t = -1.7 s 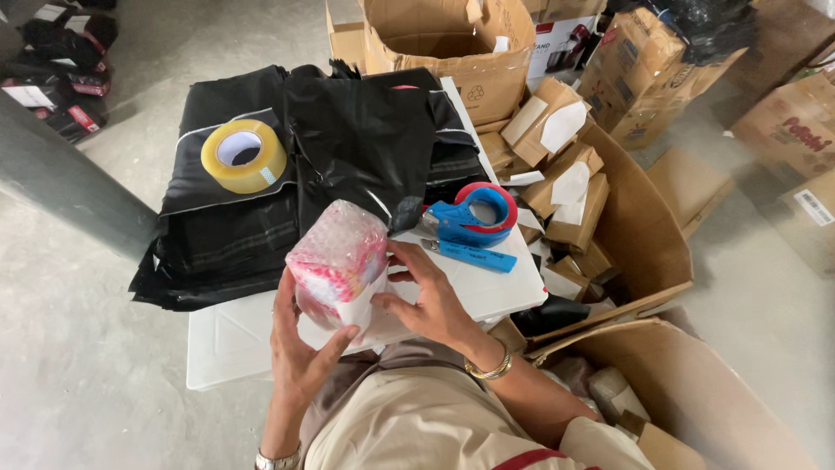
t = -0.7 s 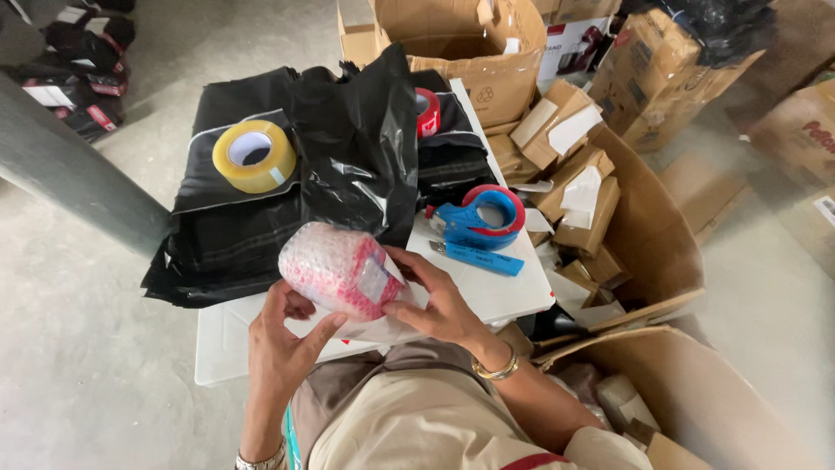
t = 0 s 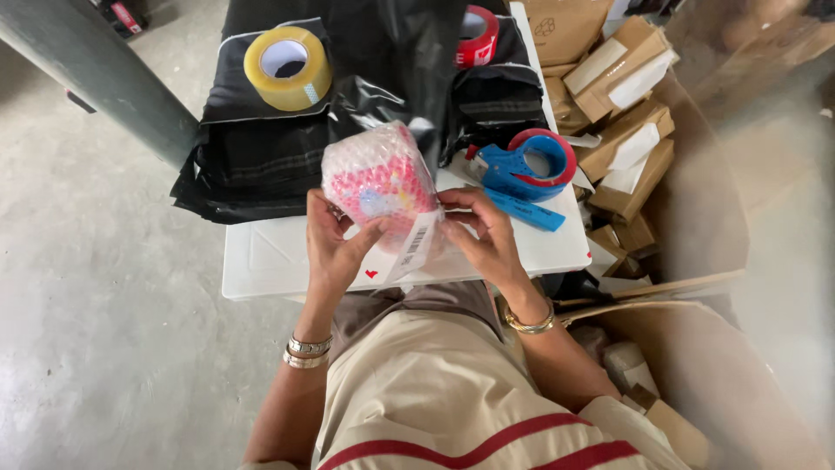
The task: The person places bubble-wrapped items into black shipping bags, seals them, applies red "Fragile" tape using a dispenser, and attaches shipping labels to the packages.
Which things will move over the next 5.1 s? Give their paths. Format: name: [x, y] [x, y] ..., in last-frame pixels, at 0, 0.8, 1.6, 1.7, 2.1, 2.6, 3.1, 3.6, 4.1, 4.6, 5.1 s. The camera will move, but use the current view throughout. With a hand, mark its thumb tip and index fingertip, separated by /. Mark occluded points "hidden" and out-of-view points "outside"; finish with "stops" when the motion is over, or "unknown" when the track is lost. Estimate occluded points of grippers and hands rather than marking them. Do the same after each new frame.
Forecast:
pink bubble-wrapped box: [380, 193] [370, 219] [263, 223] [264, 223] [278, 204] [302, 204] [303, 211] [302, 211] [333, 221] [520, 223] [480, 220]
white shipping label: [412, 245] [462, 280] [494, 271] [497, 274] [523, 280] [569, 305] [541, 284] [549, 326] [529, 324] stops
left hand: [387, 225]/[350, 198] [370, 255]/[315, 203] [268, 263]/[205, 223] [269, 267]/[208, 222] [275, 251]/[228, 220] [285, 240]/[272, 208] [282, 244]/[277, 214] [280, 243]/[278, 214] [304, 263]/[301, 228] [422, 187]/[438, 123] [493, 92]/[498, 88]
right hand: [444, 224]/[442, 198] [443, 232]/[431, 226] [492, 237]/[498, 227] [494, 241]/[498, 233] [526, 249]/[525, 239] [571, 261]/[553, 242] [550, 288]/[542, 255] [551, 299]/[559, 264] [540, 285]/[535, 249] [599, 283]/[571, 211] [528, 265]/[543, 210]

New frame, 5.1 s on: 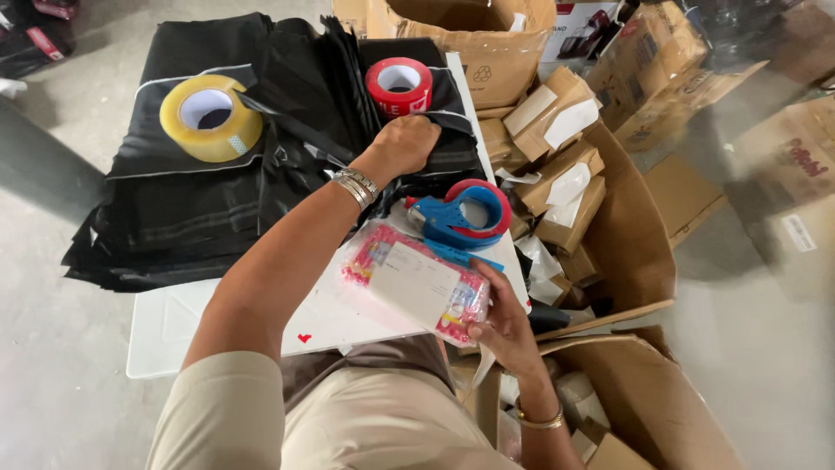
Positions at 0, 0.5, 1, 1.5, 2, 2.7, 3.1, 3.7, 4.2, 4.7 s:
pink bubble-wrapped box: [415, 282] [412, 285] [413, 287] [396, 305] [440, 292] [400, 303] [399, 312] [397, 305] [377, 306] [374, 302]
black shipping bag: [437, 141] [442, 141] [391, 81] [140, 124] [207, 271] [204, 256] [229, 240] [297, 213] [310, 208] [333, 230]
left hand: [424, 143]/[429, 139] [427, 128]/[429, 123] outside [249, 141]/[259, 131] [302, 229]/[296, 221] [314, 253]/[314, 251] [344, 279]/[347, 267] [331, 308]/[348, 275] [328, 318]/[301, 272] [356, 336]/[342, 307]
right hand: [466, 329]/[479, 265] [456, 337]/[476, 263] [461, 332]/[471, 267] [436, 356]/[449, 295] [505, 384]/[520, 302] [434, 351]/[445, 294] [422, 335]/[433, 288] [409, 317]/[425, 281] [390, 323]/[411, 290] [363, 316]/[392, 272]

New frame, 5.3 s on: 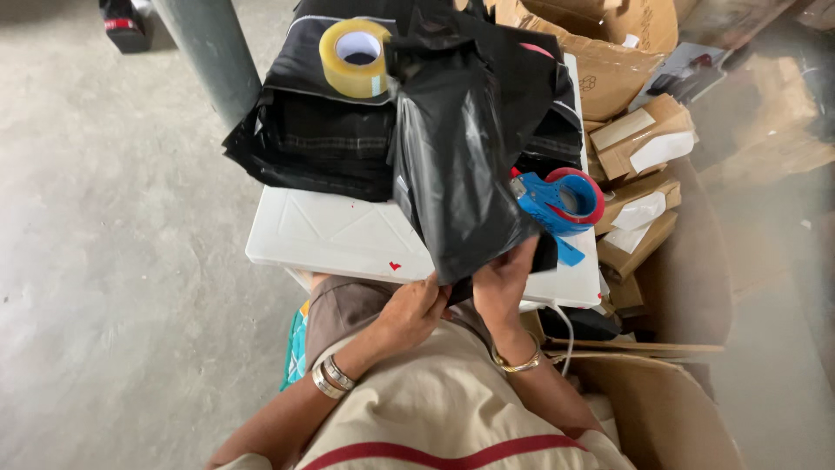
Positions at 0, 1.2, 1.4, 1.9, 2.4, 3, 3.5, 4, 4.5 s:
black shipping bag: [454, 176] [444, 182] [478, 185] [466, 197] [464, 193] [457, 187] [460, 218] [460, 238] [461, 233]
left hand: [451, 292]/[448, 276] [491, 298]/[507, 285] [450, 276]/[453, 215] [407, 296]/[411, 235] [403, 294]/[402, 234] [395, 283]/[383, 228] [399, 294]/[386, 243] [394, 307]/[386, 261] [388, 306]/[389, 262]
right hand: [475, 244]/[516, 210] [472, 257]/[476, 225] [486, 223]/[494, 194] unknown

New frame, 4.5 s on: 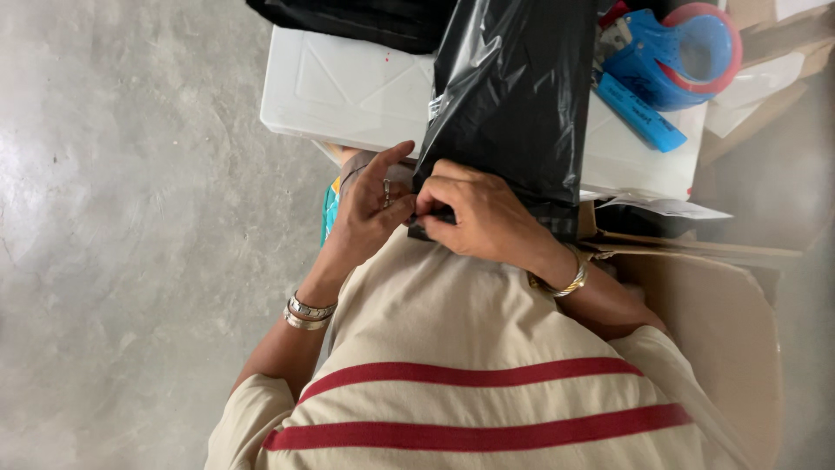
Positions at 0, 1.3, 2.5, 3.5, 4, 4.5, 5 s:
black shipping bag: [509, 111] [495, 74] [525, 67] [462, 77] [455, 105] [445, 105] [404, 61]
blue dispenser with red tape: [669, 57] [669, 57] [669, 57] [662, 45] [583, 60] [503, 100] [630, 210]
left hand: [410, 202]/[412, 148] [409, 177]/[467, 153] [503, 133]/[484, 70] [450, 172]/[424, 97] [465, 179]/[463, 116] [456, 180]/[449, 114] [369, 102]/[347, 76]
right hand: [420, 220]/[428, 212] [566, 181]/[523, 151] [537, 151]/[581, 86] [674, 92]/[694, 20] [701, 32]/outside [539, 65]/[521, 34] [691, 222]/[674, 183]

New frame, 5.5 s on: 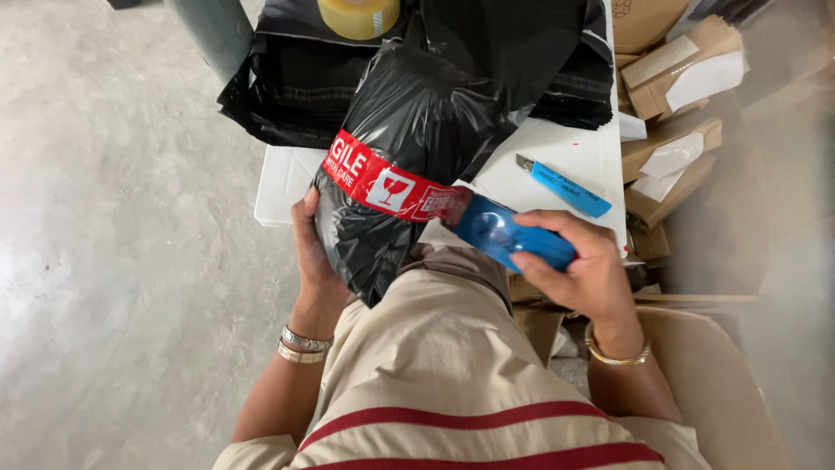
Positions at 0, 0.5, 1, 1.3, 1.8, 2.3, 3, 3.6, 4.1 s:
white shipping label: [528, 259] [528, 259] [546, 268] [555, 273] [570, 281] [506, 200] [471, 164] [476, 167] [509, 241]
black shipping bag: [398, 170] [425, 148] [414, 174] [414, 174] [446, 158] [424, 172] stops
blue dispenser with red tape: [506, 232] [551, 165] [583, 155] stops
left hand: [312, 189]/[356, 171] [378, 218]/[427, 230] [432, 315]/[434, 305] [453, 204]/[433, 135] [436, 194]/[452, 171] [484, 239]/[494, 198] [466, 209]/[461, 158] [472, 209]/[469, 159] [510, 248]/[527, 219]
right hand: [515, 255]/[520, 220] [544, 186]/[569, 147] [562, 181]/[587, 137] [621, 231]/[622, 227] [582, 283]/[601, 287] [541, 218]/[533, 216] [527, 235]/[526, 234] [527, 238]/[529, 235] [528, 234]/[533, 231]

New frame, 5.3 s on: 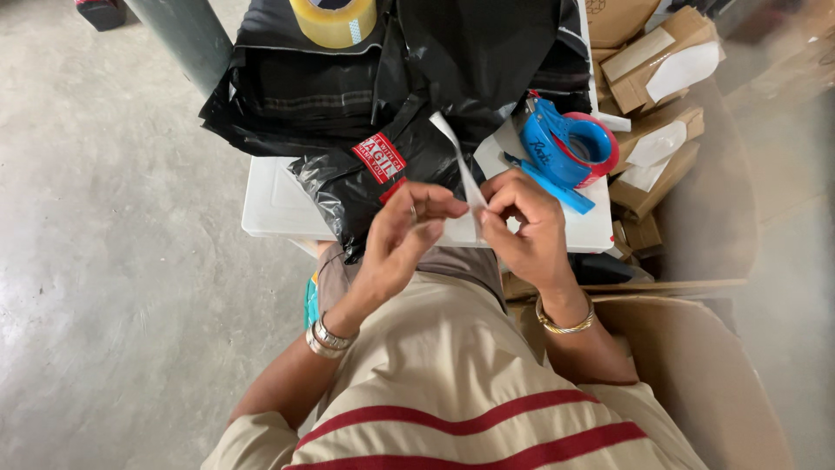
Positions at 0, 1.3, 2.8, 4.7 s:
white shipping label: [462, 176] [478, 199] [386, 169] [401, 168]
black shipping bag: [378, 170] [378, 170] [378, 170] [395, 178]
translucent label backing sheet: hidden hidden [448, 186] [497, 173]
left hand: [439, 219]/[445, 202] [458, 226]/[447, 224] [366, 160]/[379, 146] [436, 247]/[447, 175]
right hand: [481, 213]/[491, 216] [470, 211]/[486, 211] [488, 198]/[489, 191] outside

